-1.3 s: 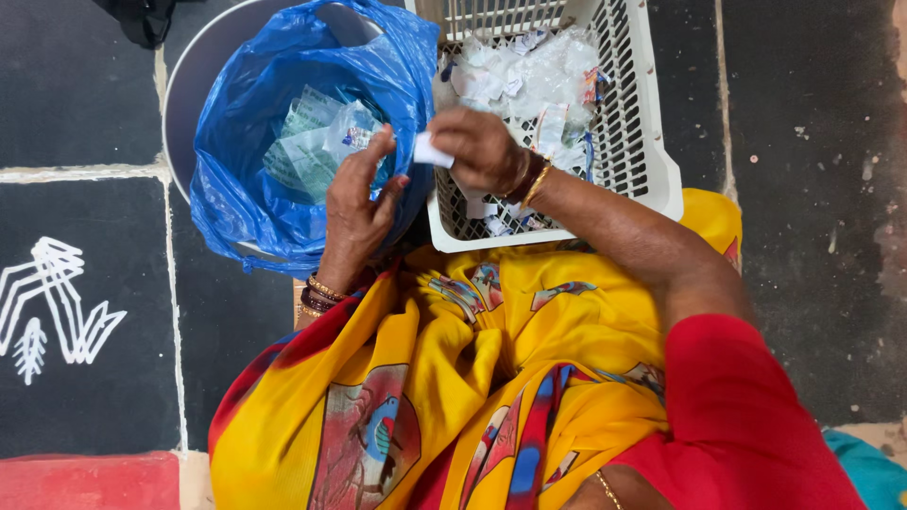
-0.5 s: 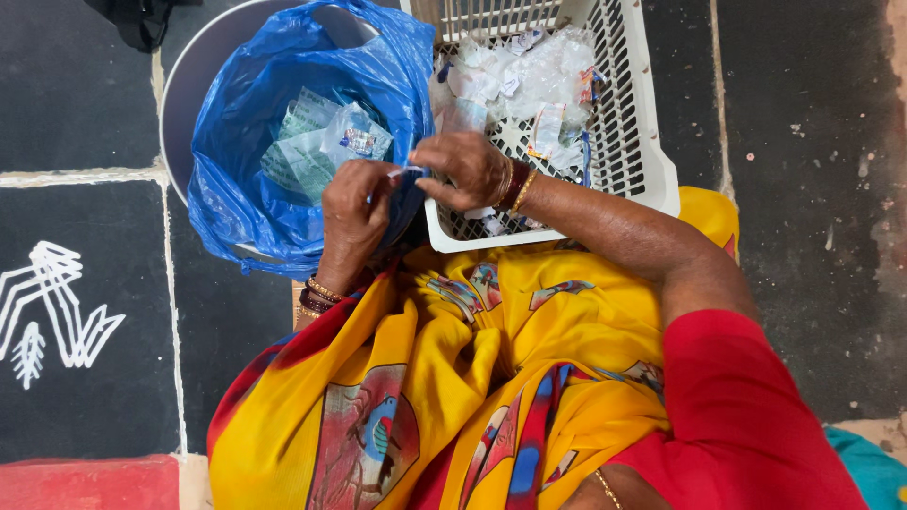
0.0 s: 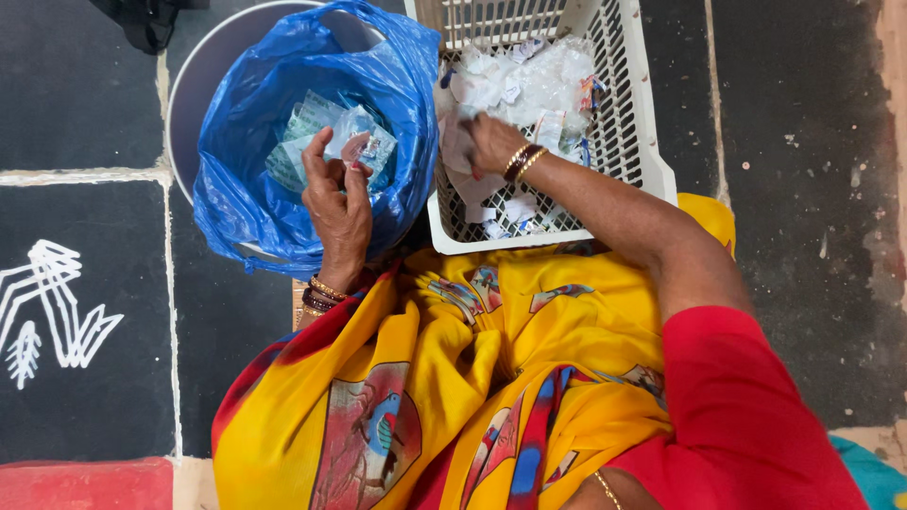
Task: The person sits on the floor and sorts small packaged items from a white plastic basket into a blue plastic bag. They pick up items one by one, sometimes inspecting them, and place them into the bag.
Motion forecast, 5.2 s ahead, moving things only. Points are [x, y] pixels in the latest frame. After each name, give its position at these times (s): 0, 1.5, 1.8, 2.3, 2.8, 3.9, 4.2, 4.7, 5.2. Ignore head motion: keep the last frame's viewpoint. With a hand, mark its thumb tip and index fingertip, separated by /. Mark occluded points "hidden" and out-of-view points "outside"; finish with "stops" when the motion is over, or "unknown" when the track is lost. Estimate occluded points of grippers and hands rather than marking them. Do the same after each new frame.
crumpled white printed scrap: hidden hidden hidden hidden hidden [436, 145] [418, 195] [422, 191] [343, 149]
left hand: [350, 162]/[328, 130] [356, 163]/[360, 150] [349, 163]/[332, 131] [359, 159]/[359, 161] [348, 164]/[350, 148] [409, 186]/[387, 140] [406, 199]/[419, 166] [415, 195]/[416, 183] [347, 156]/[327, 127]
right hand: [471, 157]/[463, 123] [489, 239]/[471, 225] [497, 241]/[487, 232] [497, 231]/[484, 227] [463, 150]/[471, 145] [458, 163]/[468, 155] [425, 207]/[431, 196] [425, 202]/[434, 188] [434, 171]/[444, 157]

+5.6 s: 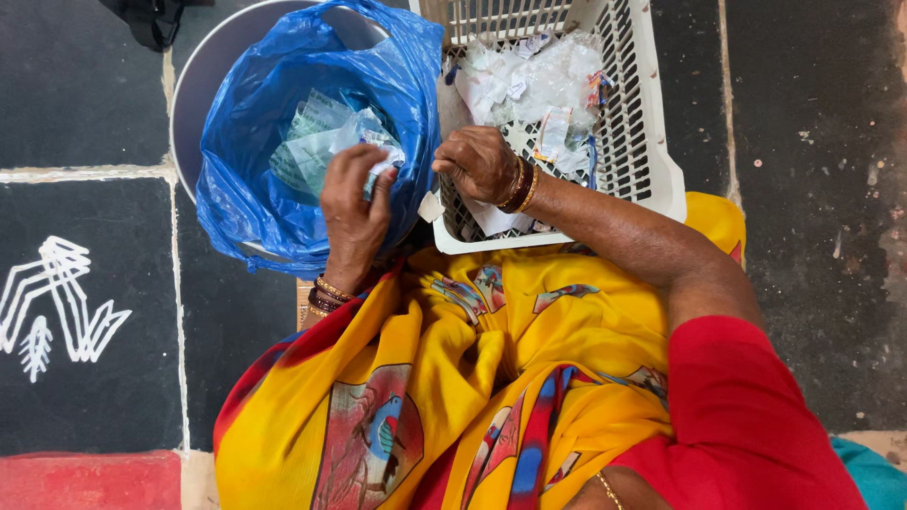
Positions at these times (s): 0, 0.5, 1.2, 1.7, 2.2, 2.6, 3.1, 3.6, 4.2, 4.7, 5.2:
small white wrapper scrap: hidden hidden hidden [397, 171] [373, 142] stops
small beige paper scrap: [429, 207] [429, 207] [429, 207] [429, 207] [429, 207] [429, 207] [429, 207] [429, 207] [431, 210] [428, 198] [424, 185]
left hand: [392, 167]/[384, 153] [422, 192]/[414, 176] [431, 212]/[436, 183] [388, 168]/[387, 169] [325, 156]/[317, 132] [341, 155]/[322, 135] [391, 172]/[373, 148] [388, 202]/[396, 175] [388, 202]/[395, 167] [414, 191]/[399, 155] [419, 195]/[409, 180]
right hand: [432, 168]/[441, 153] [430, 166]/[436, 157] [422, 239]/[405, 247] [454, 171]/[441, 120] [460, 184]/[448, 145] [484, 220]/[456, 198] [493, 230]/[483, 223] [464, 168]/[469, 165] [422, 229]/[434, 194] [427, 183]/[429, 182] [422, 194]/[424, 184]

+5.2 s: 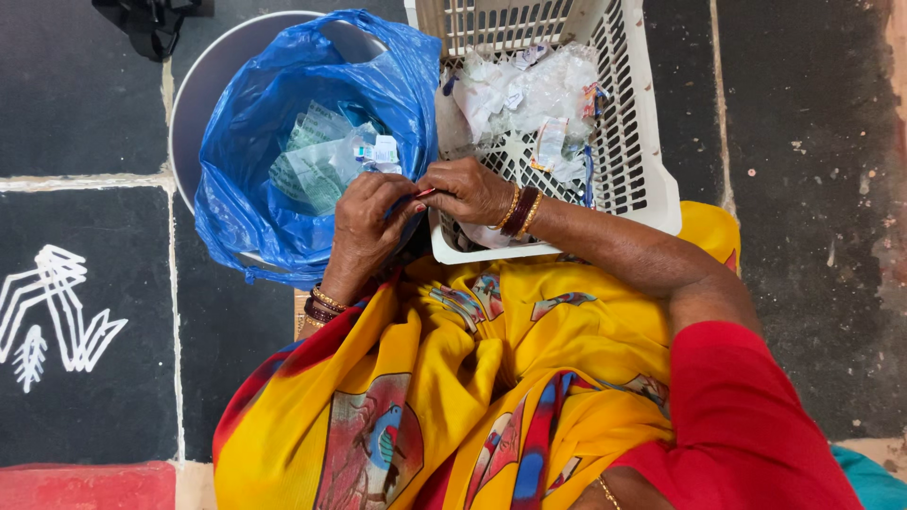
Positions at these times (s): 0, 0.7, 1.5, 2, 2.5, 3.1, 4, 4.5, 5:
small beige paper scrap: [424, 194] [349, 157] hidden hidden hidden hidden hidden hidden hidden
white and pink rectangular wrapper: [488, 232] [488, 232] [488, 232] [488, 232] [486, 242] [357, 158] [221, 175] [442, 178] [459, 195]
left hand: [420, 205]/[410, 189] [344, 166]/[338, 155] [357, 172]/[344, 153] [395, 184]/[380, 173] [393, 182]/[379, 175] [412, 190]/[378, 138] [390, 193]/[398, 171] [329, 183]/[326, 139] [375, 172]/[368, 166]
right hand: [422, 203]/[424, 193] [456, 118]/[471, 121] [492, 224]/[474, 191] [493, 236]/[498, 221] [492, 241]/[491, 233] [449, 135]/[446, 131] [422, 198]/[413, 178] [478, 174]/[474, 162] [494, 195]/[490, 192]

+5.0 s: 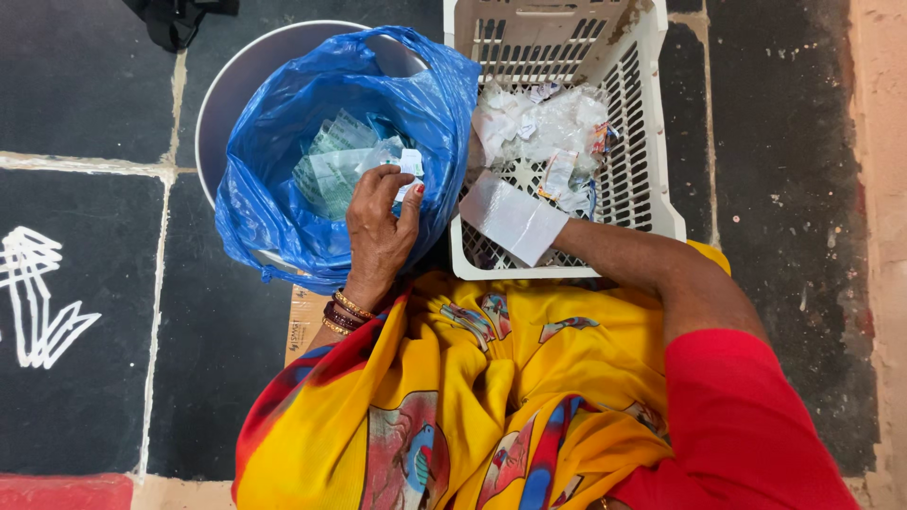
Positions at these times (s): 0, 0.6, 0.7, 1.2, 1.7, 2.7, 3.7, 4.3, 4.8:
white and pink rectangular wrapper: [513, 217] [513, 217] [513, 217] [513, 217] [513, 217] [475, 218] [505, 131] [502, 172] [461, 184]
orange and green printed wrapper: [478, 144] [502, 136] [496, 132] [500, 214] [370, 136] [408, 139] stops
left hand: [418, 187]/[411, 179] [417, 189]/[409, 182] [415, 189]/[407, 182] [441, 221]/[434, 159] [364, 177]/[386, 166] [427, 195]/[406, 164] [428, 198]/[409, 169] [465, 230]/[434, 156] [375, 178]/[385, 179]
right hand: [498, 220]/[493, 216] [518, 126]/[517, 121] [516, 112]/[520, 107] [508, 191]/[501, 183] [473, 154]/[477, 150] [492, 244]/[458, 213] [523, 100]/[530, 80] [493, 193]/[500, 185] [481, 170]/[478, 156]

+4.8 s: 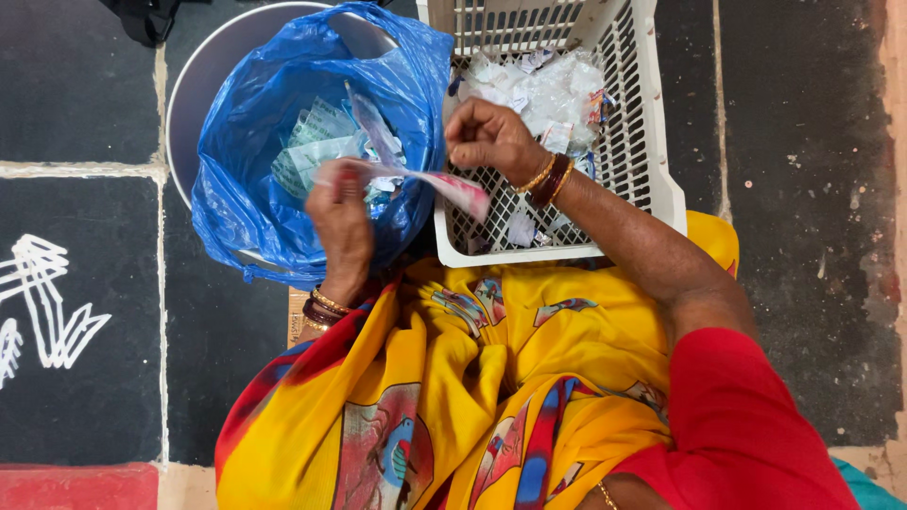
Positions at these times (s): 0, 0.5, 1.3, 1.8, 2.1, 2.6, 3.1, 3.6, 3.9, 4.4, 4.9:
white and pink rectangular wrapper: [408, 178] [400, 128] [392, 129] [388, 131] [369, 144] [392, 139] [364, 126] [408, 131] [397, 149] [434, 290] [587, 271]
clear plastic pouch: [564, 91] [564, 91] [564, 91] [532, 106] [517, 118] [501, 82] [512, 38] [479, 89] [469, 105] [496, 207] [561, 159]
left hand: [351, 169]/[363, 169] [360, 173]/[290, 132] [439, 207]/[406, 162] [439, 216]/[425, 146] [439, 203]/[407, 168] [437, 208]/[432, 149] [416, 179]/[364, 122] [431, 192]/[390, 132] [428, 192]/[395, 149] [403, 189]/[380, 152] [447, 189]/[407, 124]
right hand: [459, 153]/[455, 138] [499, 75]/[504, 75] [505, 127]/[513, 83] [559, 135]/[549, 100] [548, 109]/[545, 114] [538, 52]/[538, 48] [525, 50]/[531, 43] [473, 117]/[475, 110] [468, 116]/[474, 107] [470, 133]/[475, 122] [466, 114]/[474, 107]

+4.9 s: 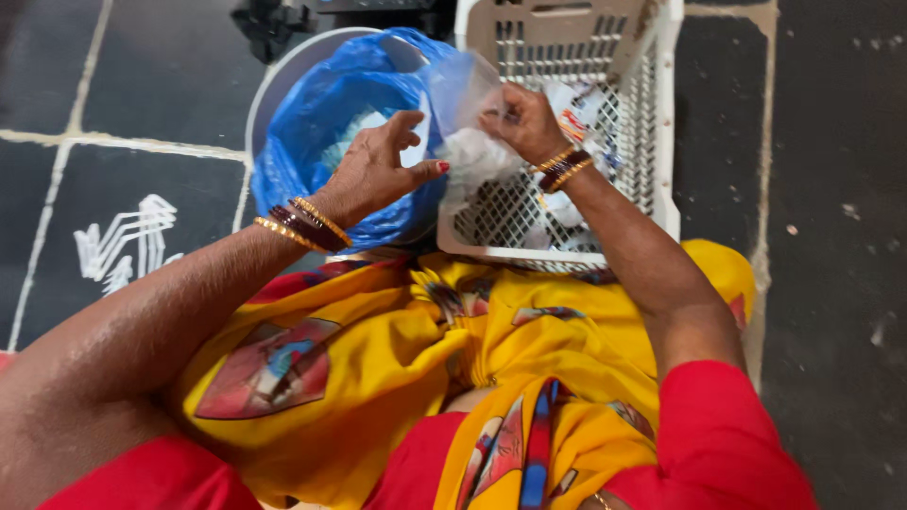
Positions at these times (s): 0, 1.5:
white and pink rectangular wrapper: [417, 135] [378, 158]
clear plastic pouch: [463, 93] [501, 73]
left hand: [441, 169]/[416, 116] [343, 167]/[349, 159]
right hand: [482, 120]/[491, 115] [514, 76]/[512, 61]

